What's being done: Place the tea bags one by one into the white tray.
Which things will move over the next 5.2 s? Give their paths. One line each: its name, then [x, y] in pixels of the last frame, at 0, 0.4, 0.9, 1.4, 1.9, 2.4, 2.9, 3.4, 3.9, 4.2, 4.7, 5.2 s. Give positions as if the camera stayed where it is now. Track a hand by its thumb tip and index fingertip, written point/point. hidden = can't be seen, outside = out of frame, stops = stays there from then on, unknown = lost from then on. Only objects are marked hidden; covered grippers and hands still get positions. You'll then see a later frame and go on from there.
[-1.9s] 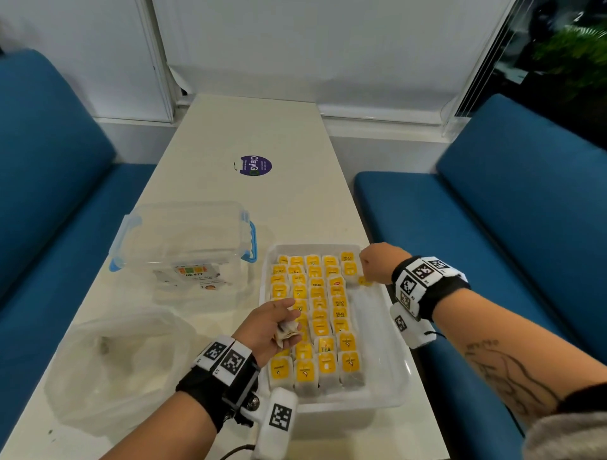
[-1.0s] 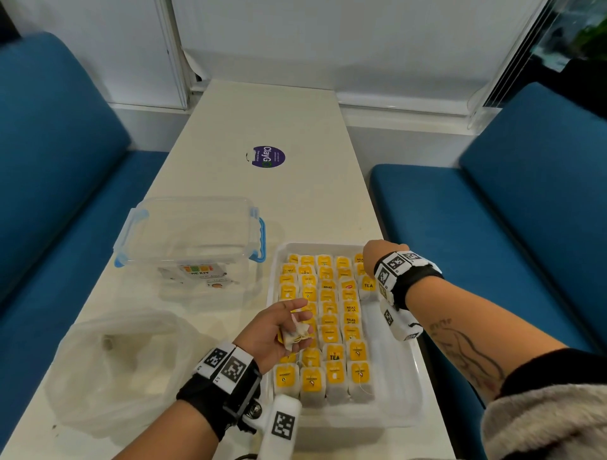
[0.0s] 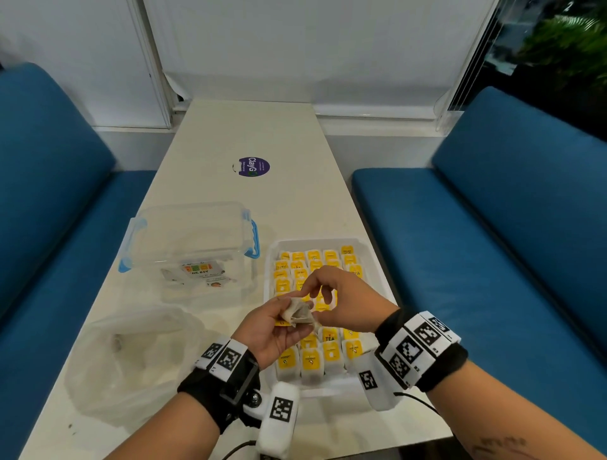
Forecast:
tea bag with yellow tag: hidden hidden [309, 308] [326, 299] [363, 276] [362, 291] [358, 281] stops
tea bag with yellow tag: [296, 314] [290, 314] [286, 318] [286, 318] [292, 317] [297, 318] [310, 318] [314, 291] [356, 265] [367, 294] [359, 291] [359, 291]
left hand: [292, 297]/[305, 295] [289, 294]/[303, 292] [287, 295]/[292, 295] [284, 292]/[298, 298] [293, 313]/[300, 301] [296, 313]/[301, 297] [307, 313]/[304, 304] [310, 287]/[302, 283] [275, 314]/[285, 289] [269, 326]/[281, 292] [267, 329]/[285, 297] [266, 316]/[273, 286]
right hand: [312, 316]/[299, 295] [298, 320]/[302, 312] [327, 298]/[301, 298] [331, 285]/[333, 287] [366, 262]/[355, 263] [362, 278]/[359, 277] [352, 264]/[352, 268] [317, 296]/[326, 289] [364, 254]/[365, 259] [368, 285]/[369, 281] [361, 281]/[358, 276] [341, 253]/[347, 249]

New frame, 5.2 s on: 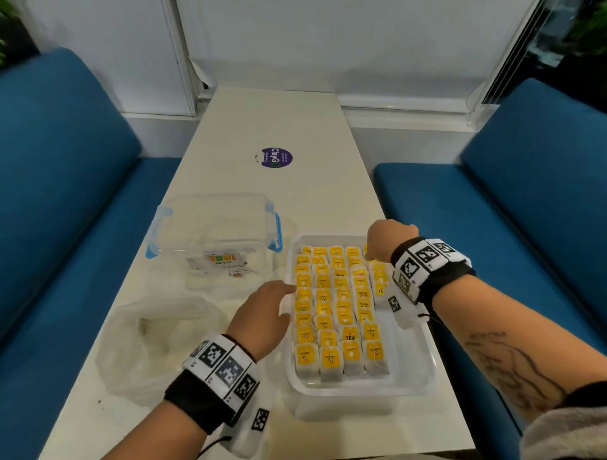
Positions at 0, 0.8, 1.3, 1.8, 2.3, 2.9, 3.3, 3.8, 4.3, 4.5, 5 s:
tea bag with yellow tag: hidden hidden hidden hidden hidden hidden hidden hidden hidden [336, 272] [370, 265]
tea bag with yellow tag: hidden hidden hidden hidden hidden [177, 315] [212, 264] [296, 292] [310, 280] [310, 276] [304, 310]
translucent plastic bag: [159, 346] [167, 353] [163, 337] [167, 332] [172, 350] [164, 348] stops
left hand: [287, 311]/[295, 281] [116, 358]/[148, 315] [93, 348]/[119, 329] [102, 340]/[125, 323] [119, 359]/[158, 310] [128, 328]/[141, 322] [196, 250]/[243, 255] [294, 253]/[312, 265] [320, 264]/[315, 262] [324, 259]/[318, 258] [313, 285]/[315, 289]
right hand: [366, 251]/[372, 247] [190, 351]/[192, 341] [207, 368]/[203, 351] [196, 351]/[202, 342] [184, 337]/[183, 316] [178, 330]/[159, 327] [210, 277]/[198, 265] [286, 285]/[285, 281] [347, 271]/[336, 252] [323, 272]/[338, 280] [373, 253]/[381, 263]

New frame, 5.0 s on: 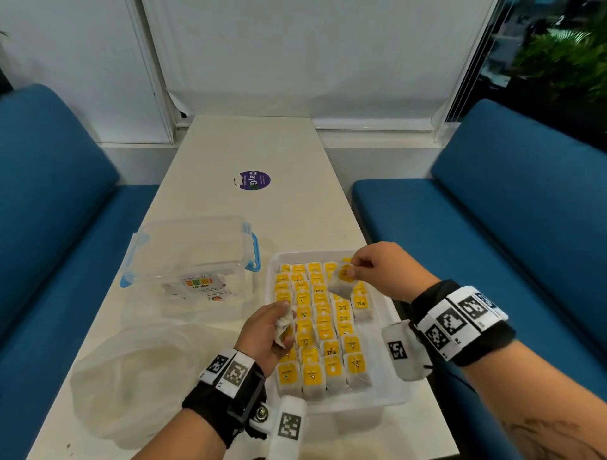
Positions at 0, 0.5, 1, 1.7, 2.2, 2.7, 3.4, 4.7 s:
tea bag with yellow tag: [342, 278] [370, 321] [364, 315] hidden hidden [363, 311] stops
tea bag with yellow tag: hidden hidden hidden [310, 318] [333, 304] [377, 332] [371, 326] hidden
tea bag with yellow tag: [283, 328] [282, 339] [289, 339] [299, 338] [299, 361] [295, 353] [305, 354] [330, 302]
left hand: [291, 302]/[293, 306] [290, 315]/[294, 309] [297, 318]/[301, 313] [300, 301]/[309, 296] [314, 327]/[318, 326] [304, 329]/[313, 329] [299, 348]/[316, 334] [316, 316]/[311, 299]
right hand: [345, 267]/[352, 276] [367, 313]/[371, 308] [367, 295]/[370, 299] [307, 327]/[327, 325] [336, 289]/[332, 293] [378, 317]/[370, 318] [369, 307]/[367, 306] [334, 300]/[342, 302]

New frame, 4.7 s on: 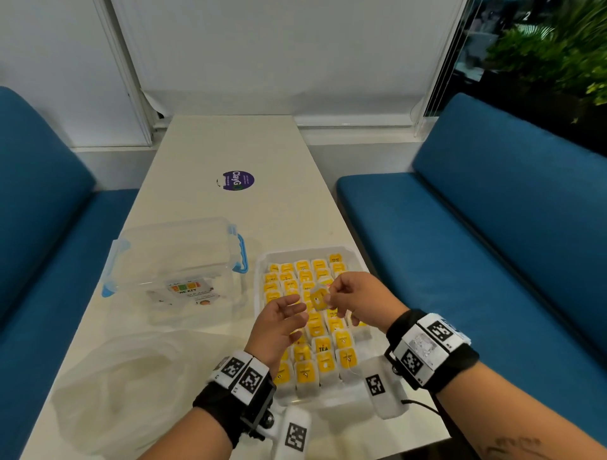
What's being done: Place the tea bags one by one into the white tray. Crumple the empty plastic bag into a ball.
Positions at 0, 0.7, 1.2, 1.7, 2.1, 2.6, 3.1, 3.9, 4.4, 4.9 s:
tea bag with yellow tag: [320, 299] [367, 344] [364, 333] [370, 339] [361, 328] [360, 320] [372, 333] [362, 335] stops
translucent plastic bag: [125, 391] [125, 391] [125, 391] [125, 391] [125, 391] [125, 391] [125, 391] [125, 391] [175, 352] [114, 360]
left hand: [307, 314]/[300, 297] [273, 345]/[280, 306] [272, 350]/[280, 310] [307, 343]/[303, 306] [362, 348]/[347, 344] [357, 342]/[345, 336] [298, 316]/[295, 296] [285, 331]/[275, 309] [159, 326]/[139, 290] [117, 360]/[76, 331]
right hand: [323, 297]/[332, 299] [368, 330]/[359, 328] [364, 308]/[365, 312] [373, 325]/[366, 322] [361, 314]/[359, 314] [361, 340]/[355, 325] [373, 325]/[367, 317] [354, 300]/[350, 298] [172, 355]/[182, 296] [145, 342]/[125, 325]

